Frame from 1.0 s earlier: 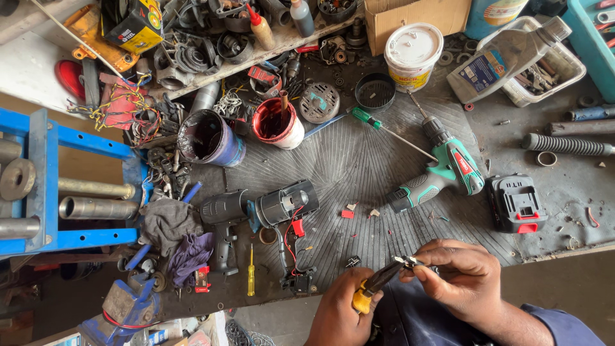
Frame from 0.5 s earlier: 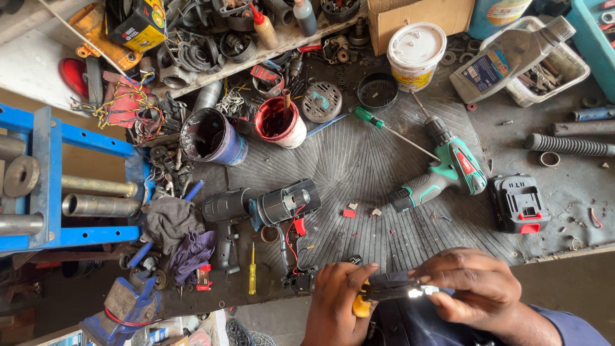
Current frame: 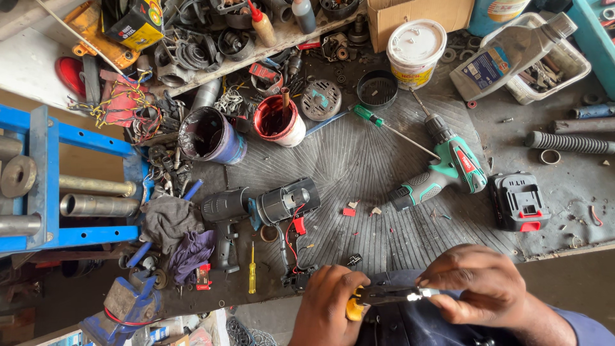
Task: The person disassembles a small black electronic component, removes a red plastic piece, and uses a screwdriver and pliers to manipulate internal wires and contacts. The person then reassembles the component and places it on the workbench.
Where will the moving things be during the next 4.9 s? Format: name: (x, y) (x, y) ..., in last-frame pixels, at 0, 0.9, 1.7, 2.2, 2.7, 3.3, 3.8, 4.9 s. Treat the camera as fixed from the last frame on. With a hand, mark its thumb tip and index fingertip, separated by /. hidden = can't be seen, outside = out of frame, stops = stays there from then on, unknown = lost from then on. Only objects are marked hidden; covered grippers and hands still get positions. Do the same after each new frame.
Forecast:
small black switch component with metal contacts: (425, 293) (421, 295) (406, 276) (404, 274) (401, 272) (400, 266) (409, 274) (405, 281)
left hand: (367, 304)/(361, 280) (354, 302)/(355, 292) (369, 306)/(359, 283) (371, 311)/(361, 287) (372, 311)/(357, 290) (367, 303)/(356, 284) (373, 307)/(368, 281) (372, 306)/(371, 280)
right hand: (431, 298)/(429, 282) (431, 301)/(427, 286) (419, 287)/(417, 281) (418, 285)/(414, 281) (414, 283)/(411, 281) (415, 277)/(410, 275) (417, 283)/(412, 275) (417, 291)/(411, 280)

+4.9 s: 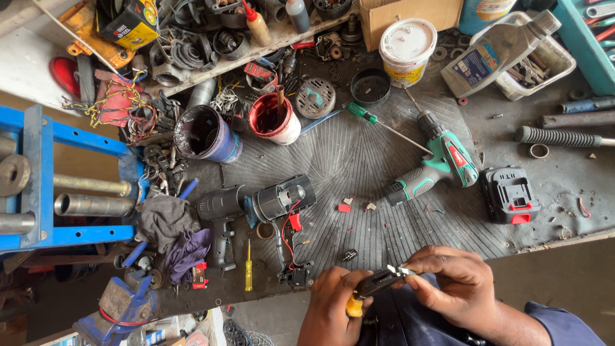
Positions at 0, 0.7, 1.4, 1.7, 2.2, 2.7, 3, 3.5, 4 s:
small black switch component with metal contacts: (400, 272) (398, 272) (396, 272) (396, 271) (393, 265) (393, 258) stops
left hand: (368, 299)/(367, 272) (374, 306)/(371, 279) (375, 306)/(371, 279) (376, 306)/(370, 279) (376, 304)/(365, 284) (374, 298)/(363, 280) (368, 301)/(360, 276) (370, 311)/(363, 279) (370, 310)/(361, 281)
right hand: (412, 281)/(406, 270) (409, 280)/(403, 269) (408, 280)/(405, 274) (408, 280)/(403, 272) (403, 274)/(402, 273) (404, 268)/(402, 270) stops

